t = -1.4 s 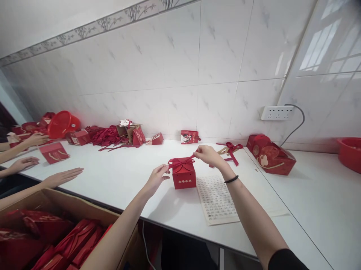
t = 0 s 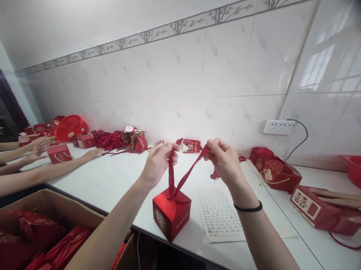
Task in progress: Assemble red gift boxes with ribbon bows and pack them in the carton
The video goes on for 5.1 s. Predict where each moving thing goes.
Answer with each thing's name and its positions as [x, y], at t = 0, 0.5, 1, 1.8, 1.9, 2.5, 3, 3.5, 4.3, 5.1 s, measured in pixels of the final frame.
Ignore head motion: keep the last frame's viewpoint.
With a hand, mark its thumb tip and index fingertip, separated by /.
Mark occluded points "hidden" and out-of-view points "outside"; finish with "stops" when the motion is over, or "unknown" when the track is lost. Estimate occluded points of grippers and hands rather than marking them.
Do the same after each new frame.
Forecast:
red gift box with ribbon: [172, 214] [173, 214] [175, 218] [174, 216] [174, 216] [175, 218] stops
left hand: [172, 145]/[176, 149] [166, 198]/[167, 200] [165, 196]/[159, 211] [159, 205]/[149, 214] [157, 209]/[149, 216] [159, 215]/[150, 220] [162, 198]/[161, 201] [162, 202]/[162, 205] [162, 194]/[164, 201] [168, 185]/[169, 186]
right hand: [208, 140]/[213, 152] [179, 211]/[199, 210] [183, 201]/[186, 195] [187, 202]/[194, 209] [188, 204]/[197, 211] [192, 208]/[199, 213] [173, 195]/[171, 198] [173, 198]/[170, 196] [172, 195]/[171, 195] [172, 197]/[174, 189]

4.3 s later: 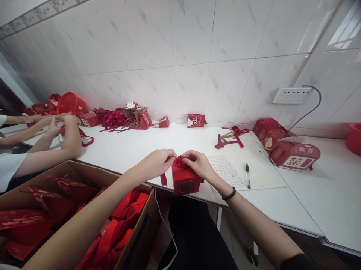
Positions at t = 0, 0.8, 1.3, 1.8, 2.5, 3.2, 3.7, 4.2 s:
red gift box with ribbon: [186, 177] [186, 177] [186, 176] [198, 177] [239, 162] [236, 164] stops
left hand: [174, 158]/[176, 164] [179, 151]/[180, 152] [182, 149]/[183, 152] [203, 149]/[203, 151] [240, 135]/[240, 136] [237, 145]/[235, 146] [234, 150]/[235, 151] [232, 151]/[233, 152]
right hand: [183, 159]/[181, 159] [183, 161]/[184, 155] [184, 161]/[186, 155] [203, 162]/[205, 155] [239, 145]/[238, 138] [236, 149]/[245, 150] [237, 148]/[247, 153] [238, 148]/[247, 154]

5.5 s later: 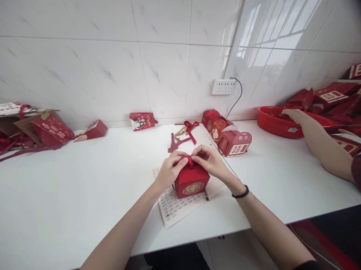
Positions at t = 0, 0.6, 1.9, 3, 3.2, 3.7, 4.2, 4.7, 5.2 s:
left hand: [187, 157]/[191, 166] [186, 156]/[188, 167] [181, 154]/[184, 163] [182, 163]/[181, 169] [183, 165]/[179, 171] [184, 159]/[179, 169] [187, 162]/[181, 169] [185, 162]/[175, 169] [182, 163]/[174, 171]
right hand: [190, 155]/[192, 156] [194, 162]/[195, 164] [197, 162]/[193, 164] [194, 160]/[205, 169] [192, 169]/[198, 168] [193, 166]/[197, 166] [190, 163]/[199, 171] [193, 163]/[205, 168] [195, 164]/[205, 170]

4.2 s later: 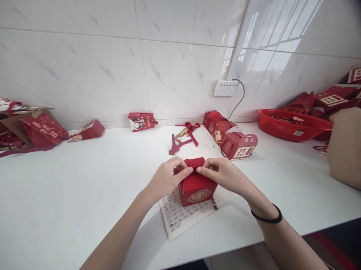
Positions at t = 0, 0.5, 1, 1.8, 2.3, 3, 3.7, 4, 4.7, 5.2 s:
left hand: [192, 167]/[186, 175] [190, 166]/[179, 175] [187, 168]/[178, 177] [186, 170]/[171, 176] [194, 170]/[196, 170] [196, 173]/[198, 174] [195, 173]/[198, 170] [195, 172]/[197, 169] [188, 175]/[172, 179] [186, 177]/[168, 178]
right hand: [196, 168]/[205, 177] [200, 168]/[212, 174] [202, 169]/[213, 175] [211, 168]/[220, 172] [207, 167]/[212, 173] [201, 152]/[204, 154] [208, 164]/[224, 169] [207, 174]/[221, 177] [209, 177]/[219, 179] [214, 181]/[221, 178]

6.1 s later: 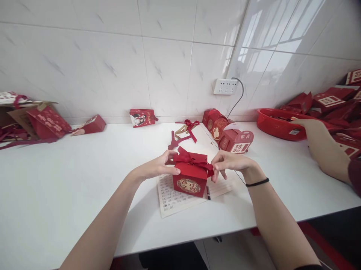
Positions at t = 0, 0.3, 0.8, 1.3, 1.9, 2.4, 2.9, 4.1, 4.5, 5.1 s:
red gift box with ribbon: [191, 175] [190, 174] [192, 182] [189, 179] [173, 193] [160, 224] [161, 224] [158, 226] [164, 226] [167, 225]
black pen: [208, 193] [208, 193] [208, 193] [208, 193] [208, 193] [208, 193] [205, 200] [201, 208] stops
left hand: [182, 169]/[183, 156] [176, 163]/[184, 155] [180, 160]/[188, 154] [185, 155]/[188, 159] [182, 169]/[191, 174] [176, 167]/[178, 166] [161, 202]/[167, 191] [163, 212]/[164, 203] [163, 213]/[162, 210] [166, 211]/[165, 208]
right hand: [213, 166]/[217, 175] [211, 161]/[219, 165] [212, 172]/[215, 171] [206, 178]/[207, 178] [161, 216]/[151, 220] [143, 269]/outside [205, 194]/[204, 186] [145, 268]/outside [149, 266]/outside outside

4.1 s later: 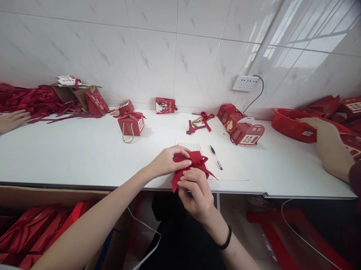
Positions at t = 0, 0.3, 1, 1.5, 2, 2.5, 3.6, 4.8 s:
left hand: [190, 163]/[190, 160] [189, 165]/[189, 164] [191, 165]/[190, 164] [192, 165]/[192, 164] [192, 164]/[192, 165] [193, 164]/[192, 165] [181, 158]/[176, 169] [181, 155]/[173, 169]
right hand: [183, 182]/[177, 186] [185, 183]/[180, 189] [188, 190]/[185, 197] [194, 195]/[193, 192] [212, 171]/[211, 174] [216, 169]/[216, 171] [200, 154]/[207, 166] [199, 157]/[204, 167]

